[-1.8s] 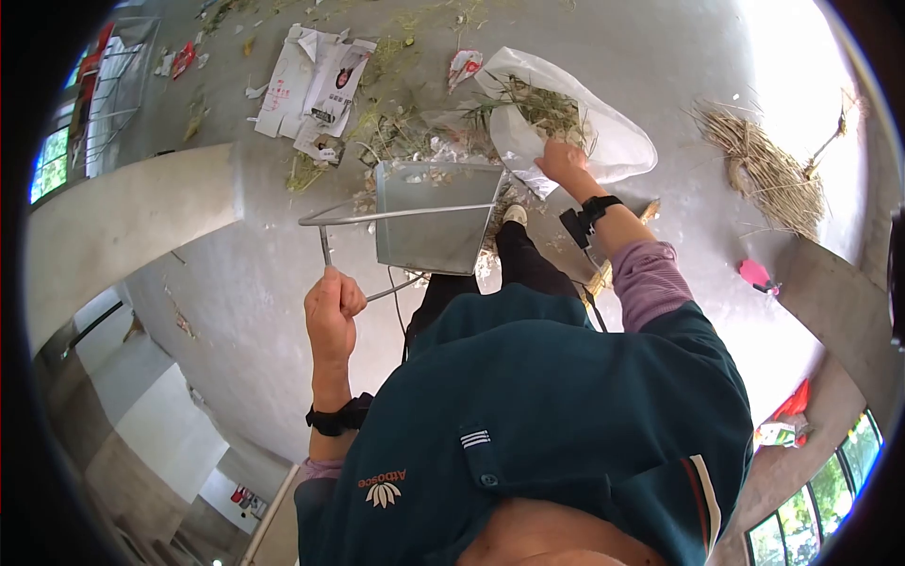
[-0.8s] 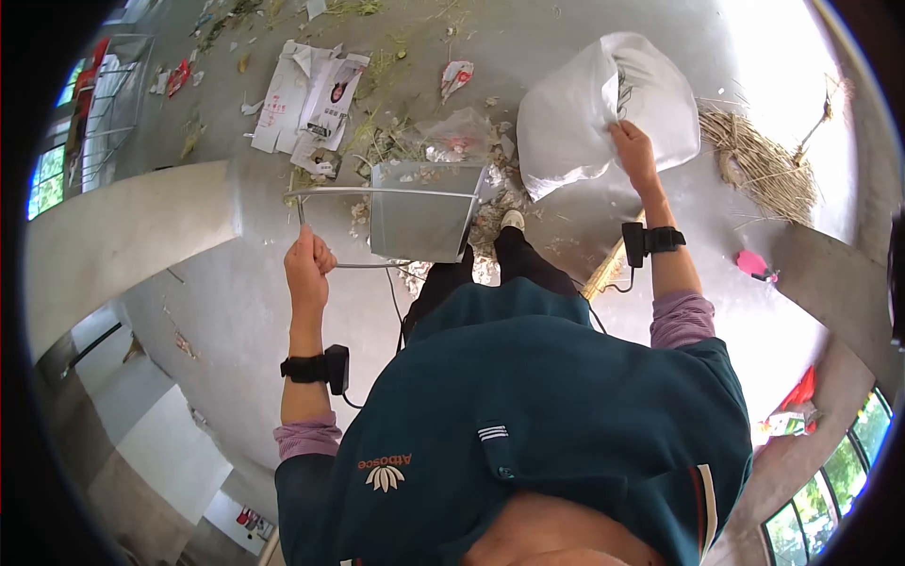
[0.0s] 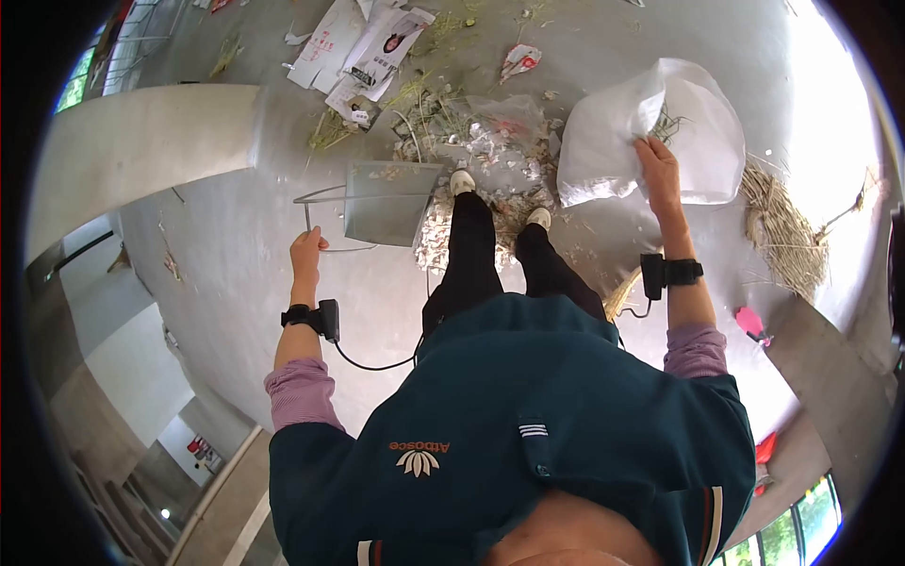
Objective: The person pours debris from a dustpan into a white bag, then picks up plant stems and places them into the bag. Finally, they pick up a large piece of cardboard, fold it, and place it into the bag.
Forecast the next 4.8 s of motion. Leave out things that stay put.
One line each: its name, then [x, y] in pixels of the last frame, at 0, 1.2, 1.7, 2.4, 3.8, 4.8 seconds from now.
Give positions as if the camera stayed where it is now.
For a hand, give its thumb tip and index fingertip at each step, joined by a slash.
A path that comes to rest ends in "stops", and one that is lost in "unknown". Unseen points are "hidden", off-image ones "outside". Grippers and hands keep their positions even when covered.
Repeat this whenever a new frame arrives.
gray metal dustpan: [387, 204] [409, 197] stops
white woven bag: [651, 137] [532, 75] [569, 117] [593, 143] [643, 97] [785, 226]
long green plant stem: hidden [409, 86] [409, 86] [423, 91] [466, 22] [535, 70]
left hand: [316, 227]/[321, 242] [318, 242]/[322, 240] [380, 118]/[378, 110] [409, 106]/[405, 95] [391, 88]/[384, 97] [397, 120]/[401, 112]
right hand: [638, 142]/[631, 141] [564, 147]/[561, 151] [557, 172]/[555, 173] [553, 178]/[550, 180] [595, 195]/[604, 201] [669, 159]/[666, 161]

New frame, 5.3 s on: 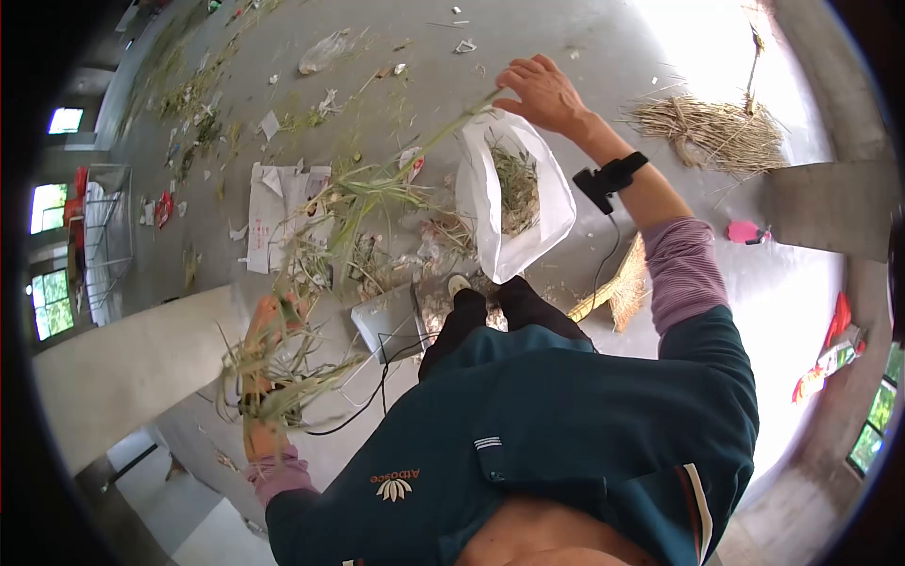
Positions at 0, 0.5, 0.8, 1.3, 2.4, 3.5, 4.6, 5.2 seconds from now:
long green plant stem: [353, 205] [354, 148] [330, 118] [378, 161] [413, 188] [492, 175] [477, 149] [476, 153]
left hand: [292, 294]/[296, 313] [268, 274]/[275, 299] [275, 203]/[291, 221] [308, 135]/[346, 124] [351, 146]/[369, 158] [493, 200]/[475, 215] [487, 217]/[492, 218] [489, 208]/[496, 210]
right hand: [499, 97]/[505, 74] [493, 105]/[509, 107] [473, 125]/[489, 139] [423, 188]/[444, 216] [462, 209]/[486, 200] [453, 298]/[465, 278] [464, 274]/[438, 254] [516, 156]/[488, 120]

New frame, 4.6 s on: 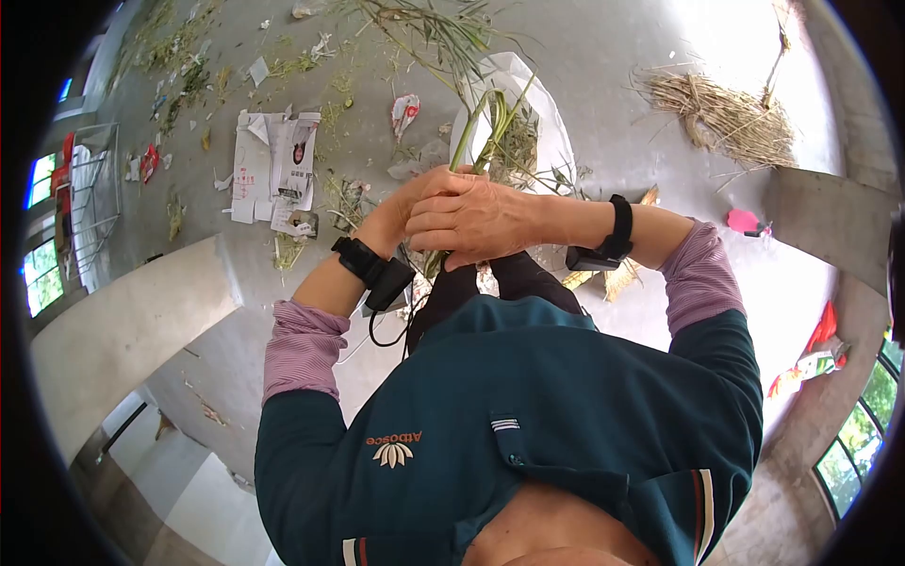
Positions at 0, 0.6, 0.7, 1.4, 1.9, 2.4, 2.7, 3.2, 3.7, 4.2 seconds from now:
white woven bag: [516, 127] [516, 127] [516, 127] [516, 127] [516, 127] [519, 143] [505, 147] [510, 167] [519, 187] [507, 194]
long green plant stem: [478, 127] [476, 128] [484, 129] [523, 189] [620, 119] [564, 108] [531, 170] [541, 188] [573, 188] [556, 189]
left hand: [482, 202]/[487, 203] [485, 191]/[493, 193] [489, 203]/[497, 205] [499, 220]/[507, 204] [451, 145]/[439, 146] [463, 164]/[455, 162] [426, 149]/[428, 145] [467, 167]/[471, 164] [469, 163]/[475, 157] [446, 159]/[447, 150]
right hand: [452, 267]/[425, 245] [521, 133]/[493, 92] [531, 139]/[501, 96] [563, 171]/[554, 167] [637, 98]/[638, 115] [589, 108]/[584, 97] [556, 163]/[554, 158] [555, 174]/[552, 166] [572, 174]/[584, 178] [550, 166]/[562, 174]

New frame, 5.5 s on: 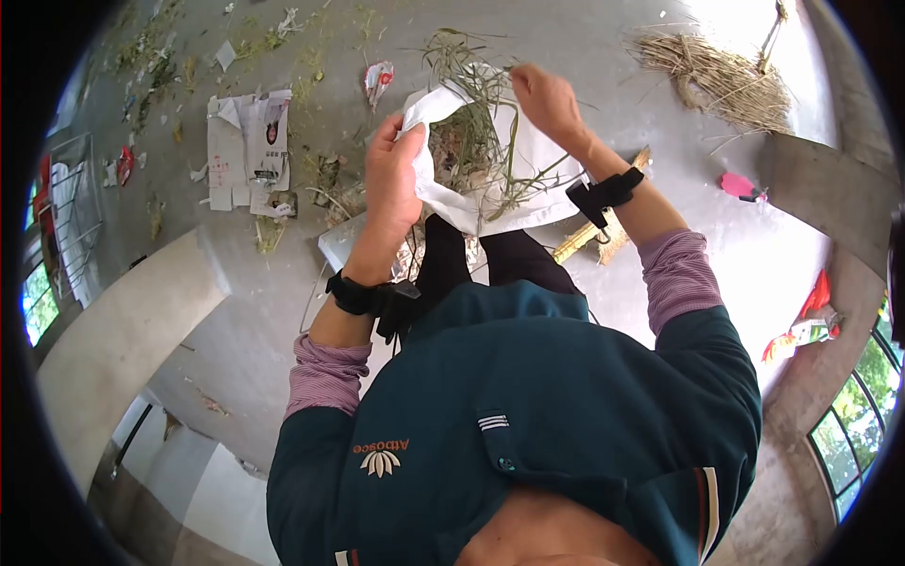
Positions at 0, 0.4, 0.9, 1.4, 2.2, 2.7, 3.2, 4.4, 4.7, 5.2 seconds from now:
white woven bag: [492, 156] [474, 155] [481, 160] [481, 160] [506, 193] [499, 195] [530, 186] [480, 167] [463, 165] [470, 141]
long green plant stem: [492, 120] [486, 123] [493, 113] [498, 133] [499, 198] [508, 192] [503, 177] [489, 151] [487, 149] [528, 124]
left hand: [419, 129]/[420, 118] [386, 123]/[390, 114] [398, 115]/[401, 103] [380, 116]/[386, 106] [453, 140]/[464, 126] [408, 119]/[414, 105] [463, 121]/[470, 109] [386, 126]/[393, 113] [354, 126]/[360, 114] [380, 143]/[390, 128]
right hand: [514, 84]/[518, 76] [485, 80]/[477, 66] [495, 87]/[490, 68] [496, 80]/[496, 66] [483, 131]/[465, 125] [525, 139]/[517, 123] [528, 146]/[524, 142] [451, 193]/[472, 186] [478, 199]/[484, 195] [498, 158]/[498, 157]

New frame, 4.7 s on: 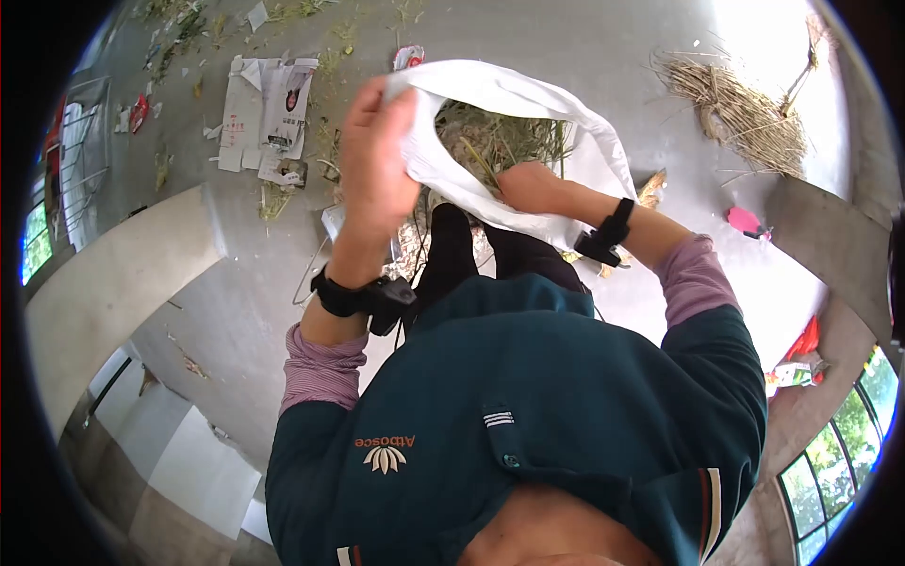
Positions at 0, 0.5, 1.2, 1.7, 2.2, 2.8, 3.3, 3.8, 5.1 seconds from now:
white woven bag: [512, 153] [528, 130] [541, 159] [463, 135] [353, 115] [253, 110] [239, 50] [249, 9] outside
long green plant stem: [516, 146] [558, 128] hidden hidden hidden hidden hidden hidden hidden
left hand: [407, 94]/[414, 84] [435, 115]/[446, 102] [466, 106]/[472, 91] [379, 106]/[383, 97] [253, 121]/[257, 110] [180, 140]/[182, 136] [179, 101]/[182, 98] [182, 52]/[187, 53] [197, 6]/[205, 6]
right hand: [500, 193]/[506, 190] [523, 156]/[522, 155] [537, 161]/[549, 167] [505, 117]/[503, 126] [453, 93]/[464, 73] [329, 12]/[333, 16] outside outside outside

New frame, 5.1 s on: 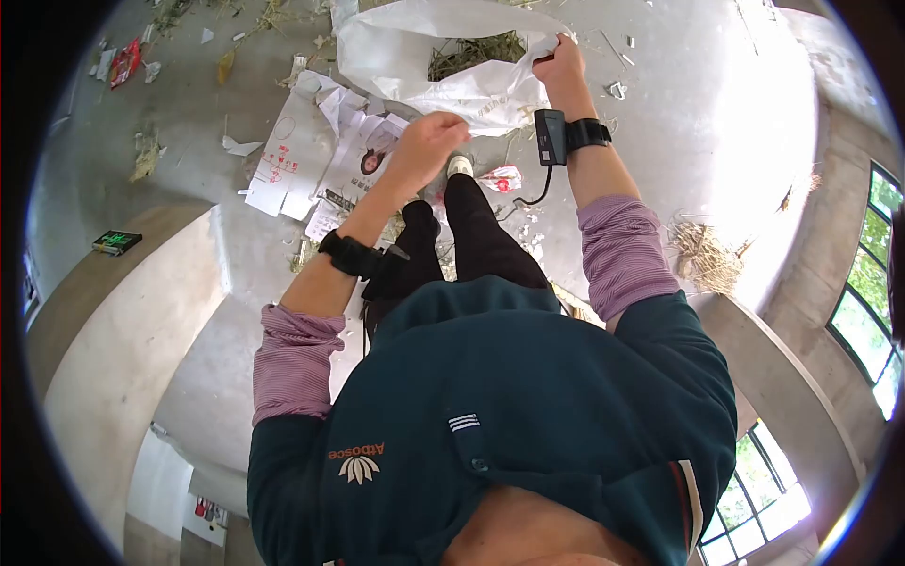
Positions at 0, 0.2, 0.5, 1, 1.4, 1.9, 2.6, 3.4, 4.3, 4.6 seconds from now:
white woven bag: [455, 64] [456, 59] [458, 57] [459, 60] [458, 63] [502, 69] [538, 95] [531, 87] [480, 57] [480, 57]
large white printed cardboard: [328, 153] [328, 153] [328, 153] [328, 153] [328, 153] [328, 153] [328, 153] [339, 145] [301, 147] [261, 168]
left hand: [461, 128]/[462, 127] [513, 121]/[520, 131] [533, 102]/[551, 122] [525, 99]/[550, 120] [509, 112]/[524, 131] [343, 177]/[348, 184] [343, 147]/[341, 131] [318, 142]/[320, 141] [234, 197]/[238, 191] [197, 255]/[200, 247]
right hand: [561, 33]/[558, 34] [553, 26]/[552, 29] [548, 27]/[547, 32] [536, 26]/[535, 34] [533, 33]/[528, 39] [604, 62]/[599, 60] [633, 94]/[620, 90] [623, 92]/[614, 88] [465, 155]/[463, 160] [354, 127]/[358, 101]

